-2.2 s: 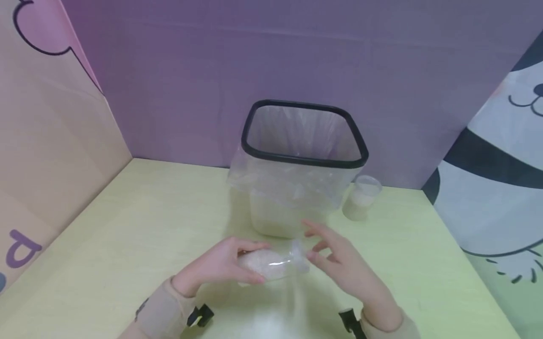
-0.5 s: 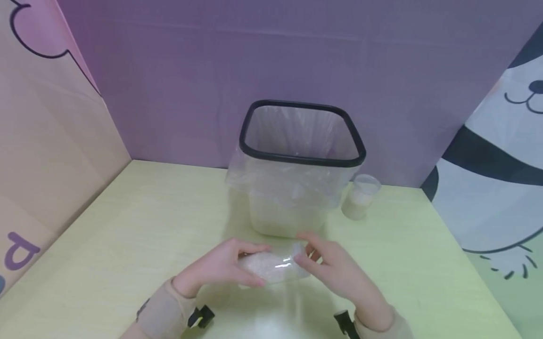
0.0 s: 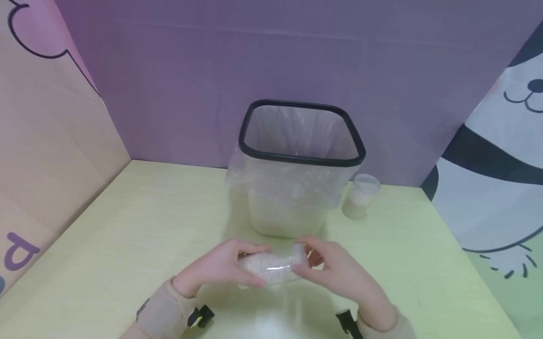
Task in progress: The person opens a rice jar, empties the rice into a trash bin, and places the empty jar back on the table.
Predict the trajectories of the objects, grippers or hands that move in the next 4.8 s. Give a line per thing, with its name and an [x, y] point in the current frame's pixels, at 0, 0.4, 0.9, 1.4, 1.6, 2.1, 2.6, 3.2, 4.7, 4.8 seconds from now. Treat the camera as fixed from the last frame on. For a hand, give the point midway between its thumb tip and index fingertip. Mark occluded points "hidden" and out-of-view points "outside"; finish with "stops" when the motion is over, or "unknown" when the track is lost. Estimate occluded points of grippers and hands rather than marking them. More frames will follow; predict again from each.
clear plastic rice jar: [271, 266] [271, 266] [272, 266] [272, 266] [272, 266] [270, 262] [269, 260] [270, 260] [275, 252] [276, 252]
translucent round jar lid: [300, 259] [298, 257] [300, 258] [311, 248] [318, 242] [327, 258] [335, 269] [336, 270] hidden hidden
left hand: [269, 266] [268, 265] [268, 265] [267, 264] [268, 264] [265, 261] [264, 261] [264, 260] [267, 243] [267, 242]
right hand: [294, 255] [299, 242] [294, 254] [306, 246] [311, 238] [322, 257] [333, 268] [333, 269] [299, 249] [295, 247]

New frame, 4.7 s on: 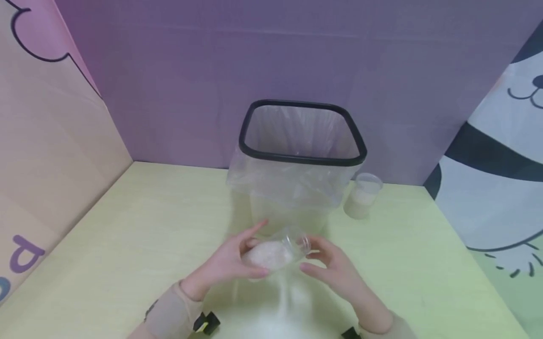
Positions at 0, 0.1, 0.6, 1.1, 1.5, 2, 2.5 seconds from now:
clear plastic rice jar: [277, 252] [277, 252] [282, 256] [305, 256] [358, 240] [407, 181] [416, 147]
right hand: [301, 250] [297, 247] [284, 251] [313, 240] [358, 224] [409, 160] [408, 141]

